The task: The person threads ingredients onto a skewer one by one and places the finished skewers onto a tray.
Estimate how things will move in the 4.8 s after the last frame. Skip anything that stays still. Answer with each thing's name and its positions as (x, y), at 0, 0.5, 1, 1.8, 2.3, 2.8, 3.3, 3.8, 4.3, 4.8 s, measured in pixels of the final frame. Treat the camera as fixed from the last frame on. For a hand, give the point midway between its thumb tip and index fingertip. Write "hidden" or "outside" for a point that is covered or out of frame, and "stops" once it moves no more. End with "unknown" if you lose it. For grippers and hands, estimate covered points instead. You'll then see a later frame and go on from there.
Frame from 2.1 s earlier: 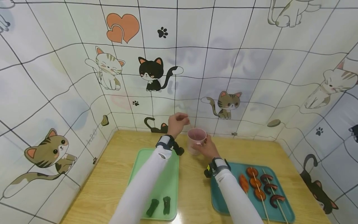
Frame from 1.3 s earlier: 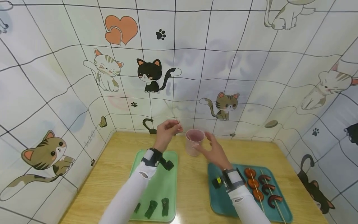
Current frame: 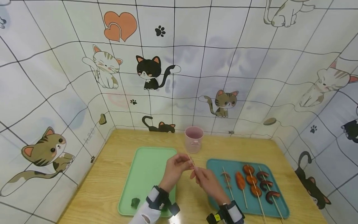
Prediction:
wooden skewer: (190, 159) (196, 159) (203, 158) (206, 160) (204, 161) (203, 162) (196, 170) (190, 172) (188, 173) (186, 172)
green kelp knot: (165, 203) (165, 203) (165, 203) (166, 200) (165, 197) (166, 168) (168, 157) (166, 155) (165, 156) (170, 159)
left hand: (193, 160) (181, 160) (171, 189) (170, 204) (168, 197) (168, 169) (170, 156) (167, 153) (166, 154) (171, 158)
right hand: (195, 172) (205, 173) (212, 175) (213, 178) (212, 178) (212, 178) (210, 185) (207, 189) stops

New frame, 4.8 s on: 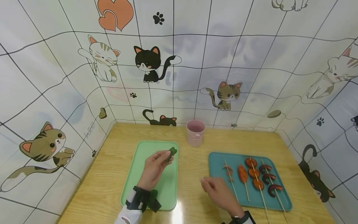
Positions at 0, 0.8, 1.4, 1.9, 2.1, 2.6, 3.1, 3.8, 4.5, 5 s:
wooden skewer: (187, 167) (186, 166) (182, 161) (182, 160) (183, 159) (192, 161) (197, 163) stops
green kelp knot: (171, 154) (175, 158) (185, 163) (189, 167) (190, 166) (198, 166) (203, 169) stops
green kelp knot: (153, 195) (153, 195) (153, 195) (153, 195) (153, 195) (153, 195) (153, 195) (154, 196) (170, 169) (169, 159)
left hand: (172, 153) (177, 158) (188, 164) (190, 166) (189, 163) (173, 163) (161, 189) (162, 188) (170, 171) (171, 157)
right hand: (207, 185) (205, 183) (199, 178) (197, 177) (199, 176) (207, 176) (212, 179) stops

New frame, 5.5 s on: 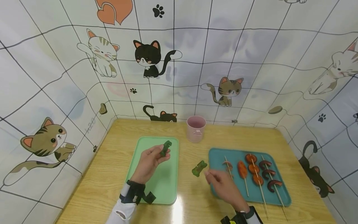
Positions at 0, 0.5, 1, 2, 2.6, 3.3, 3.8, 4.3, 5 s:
wooden skewer: (193, 163) (190, 165) (189, 165) (185, 165) (184, 167) (183, 163) (192, 161) (194, 162) (195, 163)
green kelp knot: (199, 169) (198, 171) (197, 171) (192, 170) (192, 172) (190, 169) (198, 167) (200, 168) (201, 170)
green kelp knot: (166, 149) (166, 148) (168, 151) (177, 156) (177, 159) (182, 160) (189, 158) (192, 159) (193, 161)
left hand: (168, 148) (168, 148) (170, 150) (179, 157) (181, 161) (181, 160) (162, 157) (146, 181) (142, 191)
right hand: (210, 177) (209, 180) (208, 180) (203, 179) (203, 181) (201, 178) (208, 176) (211, 178) (212, 179)

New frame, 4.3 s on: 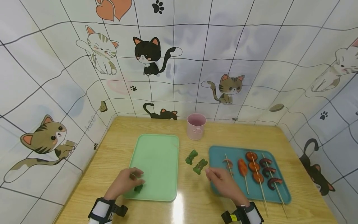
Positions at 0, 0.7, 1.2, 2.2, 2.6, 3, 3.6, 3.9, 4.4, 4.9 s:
wooden skewer: (194, 160) (195, 161) (195, 159) (186, 166) (185, 166) (184, 167) (186, 165) (199, 156) (219, 161) (218, 165)
green kelp knot: (200, 166) (201, 168) (201, 166) (193, 171) (193, 172) (191, 173) (192, 171) (203, 164) (220, 165) (220, 171)
green kelp knot: (191, 157) (193, 158) (192, 156) (183, 163) (182, 163) (181, 164) (184, 161) (197, 153) (218, 155) (216, 161)
small green kelp piece: (138, 188) (139, 185) (143, 168) (161, 151) (162, 153) (165, 156) (173, 155) (188, 145) (213, 148) (213, 154)
left hand: (146, 179) (142, 189) (149, 168) (163, 152) (165, 154) (169, 157) (175, 158) (182, 159) (206, 170) (212, 172)
right hand: (211, 175) (212, 177) (211, 175) (204, 181) (204, 181) (202, 182) (202, 181) (209, 174) (223, 174) (223, 180)

